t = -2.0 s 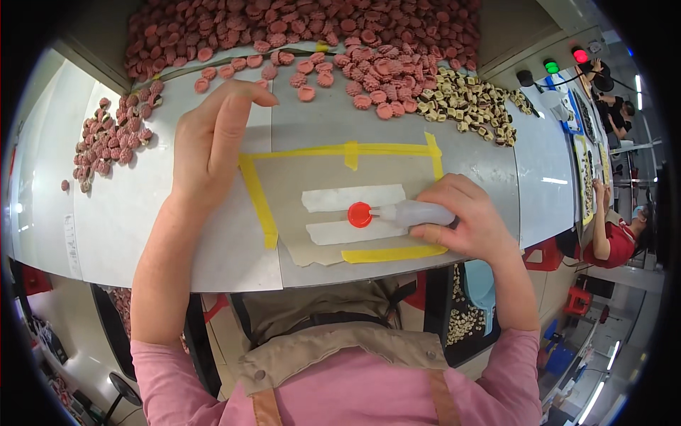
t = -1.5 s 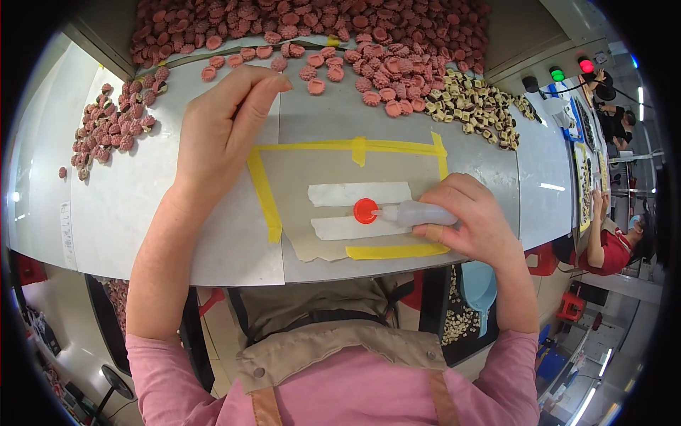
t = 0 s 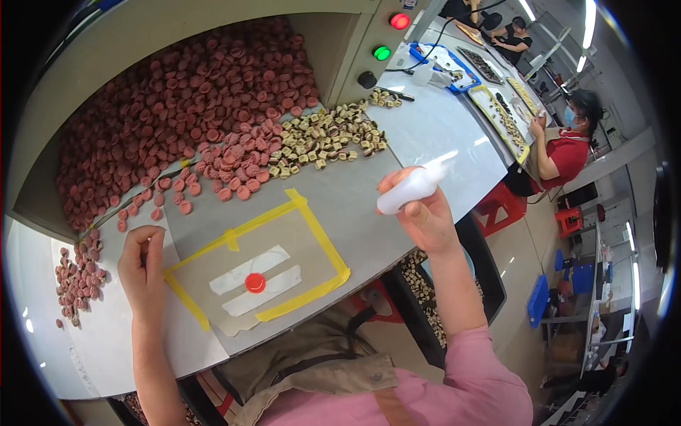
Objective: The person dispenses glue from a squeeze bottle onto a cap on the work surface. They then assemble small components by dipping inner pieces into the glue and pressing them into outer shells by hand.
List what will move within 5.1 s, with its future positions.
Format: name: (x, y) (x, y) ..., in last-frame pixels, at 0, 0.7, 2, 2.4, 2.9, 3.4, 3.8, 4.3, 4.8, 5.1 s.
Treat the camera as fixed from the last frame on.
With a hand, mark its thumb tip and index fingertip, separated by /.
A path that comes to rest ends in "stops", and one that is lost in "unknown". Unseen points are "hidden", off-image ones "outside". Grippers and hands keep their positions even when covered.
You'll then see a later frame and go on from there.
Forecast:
translucent glue squeeze bottle: (410, 190) (448, 114) (424, 128) stops
pink textured outer shell: hidden hidden (142, 217) (165, 314) (191, 309) (195, 311) (202, 313) (209, 315) (214, 331) (221, 337)
cream and brown inner piece: hidden hidden (301, 208) (299, 212) (306, 212) (239, 293) (237, 290) (220, 311) (227, 325) (235, 331)
left hand: (155, 238)/(155, 235) (173, 233)/(169, 222) (158, 238)/(160, 231) (160, 316)/(166, 297) (181, 314)/(194, 289) (194, 320)/(193, 292) (201, 318)/(205, 297) (217, 324)/(215, 305) (217, 331)/(207, 294) (221, 336)/(204, 290)
right hand: (413, 210)/(395, 175) (437, 113)/(446, 111) (311, 215)/(304, 195) (309, 215)/(302, 204) (317, 212)/(310, 202) (255, 293)/(239, 285) (248, 296)/(237, 284) (227, 318)/(219, 303) (228, 348)/(218, 321) (235, 354)/(225, 326)

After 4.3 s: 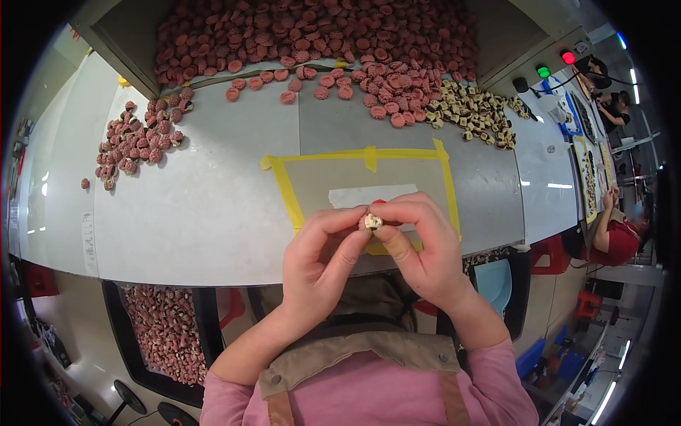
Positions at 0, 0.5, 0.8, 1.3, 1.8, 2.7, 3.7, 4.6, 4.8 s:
pink textured outer shell: (364, 223) (369, 242) (375, 252) (378, 246) hidden hidden hidden hidden hidden
cream and brown inner piece: (373, 223) (377, 242) (381, 252) (378, 245) hidden hidden hidden hidden hidden
pink textured outer shell: hidden hidden hidden (294, 100) (294, 100) (294, 100) (338, 204) (343, 212) (344, 212)
cream and brown inner piece: hidden hidden hidden hidden hidden (471, 178) (425, 194) (383, 209) (384, 208)
left hand: (359, 237)/(363, 214) (359, 244)/(358, 199) (362, 252)/(353, 193) (368, 243)/(367, 200) (263, 191)/(270, 170) (303, 113)/(297, 99) (323, 207)/(336, 183) (325, 215)/(339, 192) (326, 216)/(338, 191)
right hand: (377, 234)/(380, 213) (367, 269)/(370, 232) (370, 278)/(372, 242) (371, 262)/(377, 231) (437, 193)/(437, 171) (477, 185)/(475, 173) (439, 202)/(434, 187) (394, 216)/(392, 206) (394, 216)/(391, 204)

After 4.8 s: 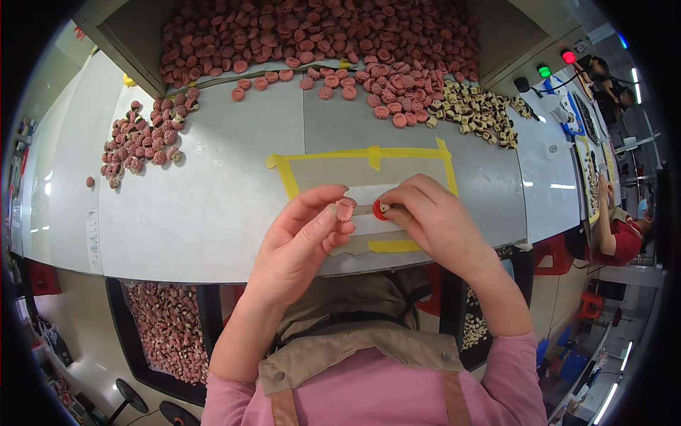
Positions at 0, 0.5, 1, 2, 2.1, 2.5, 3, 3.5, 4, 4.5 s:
pink textured outer shell: (345, 211) (354, 214) (358, 221) hidden hidden hidden hidden hidden hidden hidden
cream and brown inner piece: (384, 207) (366, 216) (364, 221) hidden hidden hidden hidden hidden hidden hidden
pink textured outer shell: hidden hidden hidden hidden hidden hidden (345, 190) (341, 199) (348, 206) (355, 208)
cream and brown inner piece: hidden hidden hidden hidden hidden (474, 152) (463, 172) (418, 199) (385, 211) (397, 201)
left hand: (327, 214)/(339, 190) (338, 214)/(350, 198) (345, 221)/(353, 204) (224, 153)/(225, 140) (195, 140)/(197, 126) (329, 102)/(331, 86) (331, 195)/(342, 173) (324, 203)/(335, 177) (328, 210)/(342, 189) (337, 211)/(348, 191)
right hand: (395, 215)/(391, 203) (374, 225)/(374, 208) (365, 237)/(373, 213) (461, 138)/(461, 128) (455, 130)/(455, 118) (474, 160)/(472, 151) (471, 179)/(465, 165) (430, 206)/(425, 192) (397, 218)/(393, 206) (407, 209)/(401, 193)

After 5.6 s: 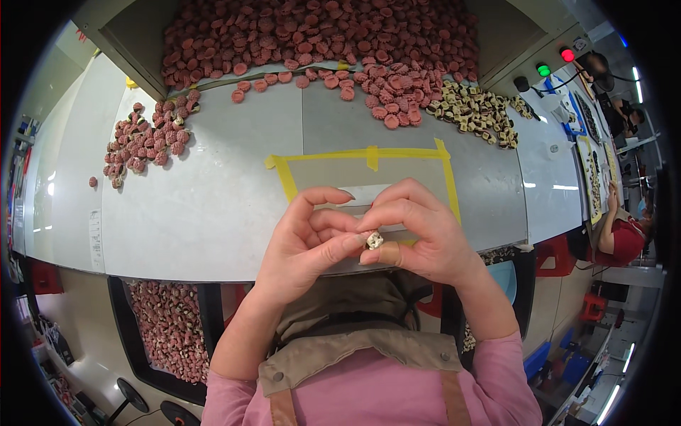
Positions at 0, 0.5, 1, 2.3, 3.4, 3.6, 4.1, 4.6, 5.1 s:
cream and brown inner piece: hidden hidden hidden (460, 161) (473, 168) (417, 198) (385, 208) (384, 206) (364, 206)
left hand: (353, 236)/(344, 200) (339, 229)/(332, 194) (283, 114)/(288, 95) (338, 211)/(343, 181) (322, 201)/(339, 178) (318, 205)/(332, 179) (322, 207)/(334, 182) (325, 207)/(337, 181) (335, 205)/(350, 189)
right hand: (364, 265)/(367, 227) (366, 245)/(364, 215) (418, 124)/(418, 107) (469, 170)/(467, 154) (479, 174)/(477, 164) (430, 201)/(431, 184) (398, 217)/(398, 200) (399, 213)/(393, 201) (377, 213)/(375, 196)

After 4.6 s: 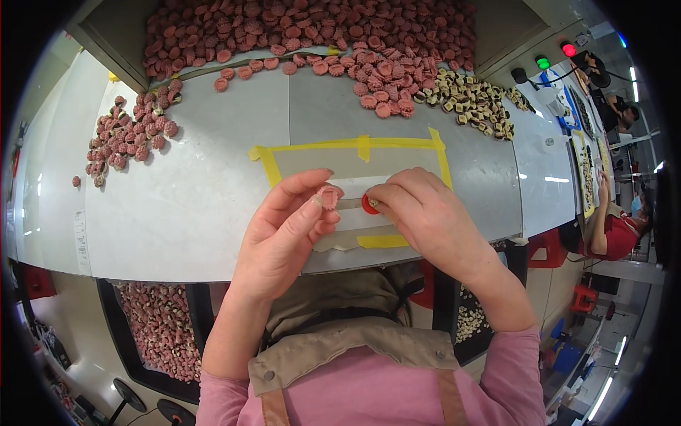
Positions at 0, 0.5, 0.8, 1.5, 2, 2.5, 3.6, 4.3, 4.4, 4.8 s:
pink textured outer shell: (329, 197) (339, 199) (344, 205) (357, 236) hidden hidden hidden hidden hidden hidden
cream and brown inner piece: (373, 201) (352, 203) (353, 205) (366, 237) hidden hidden hidden hidden hidden hidden
pink textured outer shell: hidden hidden hidden hidden hidden (381, 107) (329, 193) (324, 199) stops
cream and brown inner piece: hidden hidden hidden hidden (470, 121) (478, 151) (465, 166) (384, 204) (376, 204) (377, 202)
left hand: (310, 204)/(323, 175) (321, 201)/(338, 183) (336, 218)/(337, 191) (349, 233)/(342, 179) (185, 141)/(188, 123) (381, 119)/(388, 102) (317, 195)/(333, 172) (309, 202)/(324, 176) stops
right hand: (390, 209)/(384, 196) (366, 210)/(364, 192) (361, 221)/(357, 200) (353, 267)/(357, 229) (476, 135)/(477, 124) (481, 156)/(482, 148) (469, 174)/(470, 162) (392, 213)/(395, 195) (384, 216)/(385, 197) (386, 211)/(384, 196)

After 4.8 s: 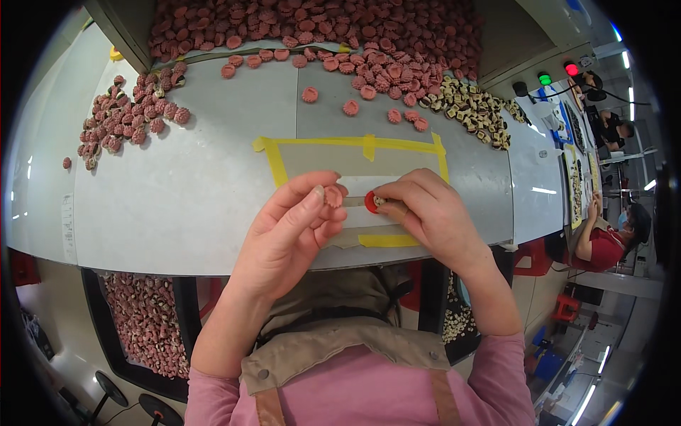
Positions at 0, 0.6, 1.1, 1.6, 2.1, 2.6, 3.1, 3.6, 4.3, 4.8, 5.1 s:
pink textured outer shell: (332, 196) (340, 198) (356, 205) (366, 227) (366, 243) (312, 207) hidden hidden hidden hidden hidden
cream and brown inner piece: (379, 200) (378, 200) (364, 204) (374, 230) (374, 243) (318, 206) hidden hidden hidden hidden hidden
pink textured outer shell: (310, 95) (310, 95) (310, 95) (310, 95) (310, 95) (310, 95) (309, 91) (302, 156) (325, 197) (327, 187) (330, 189)
cream and brown inner piece: hidden hidden hidden hidden hidden hidden (442, 103) (459, 139) (461, 171) (435, 181) (375, 199)
left hand: (314, 197)/(330, 172) (320, 199)/(336, 178) (344, 212)/(349, 193) (350, 230)/(353, 200) (355, 244)/(346, 182) (314, 216)/(311, 181) (311, 111)/(319, 89) (310, 160)/(311, 139) (334, 211)/(334, 170) (315, 191)/(329, 163) (315, 191)/(331, 161)
right hand: (387, 209)/(386, 194) (385, 209)/(386, 198) (378, 215)/(375, 196) (372, 250)/(381, 206) (361, 275)/(366, 230) (389, 221)/(397, 195) (446, 115)/(450, 103) (463, 146)/(466, 131) (469, 178)/(467, 167) (448, 186)/(447, 173) (388, 207)/(385, 195)

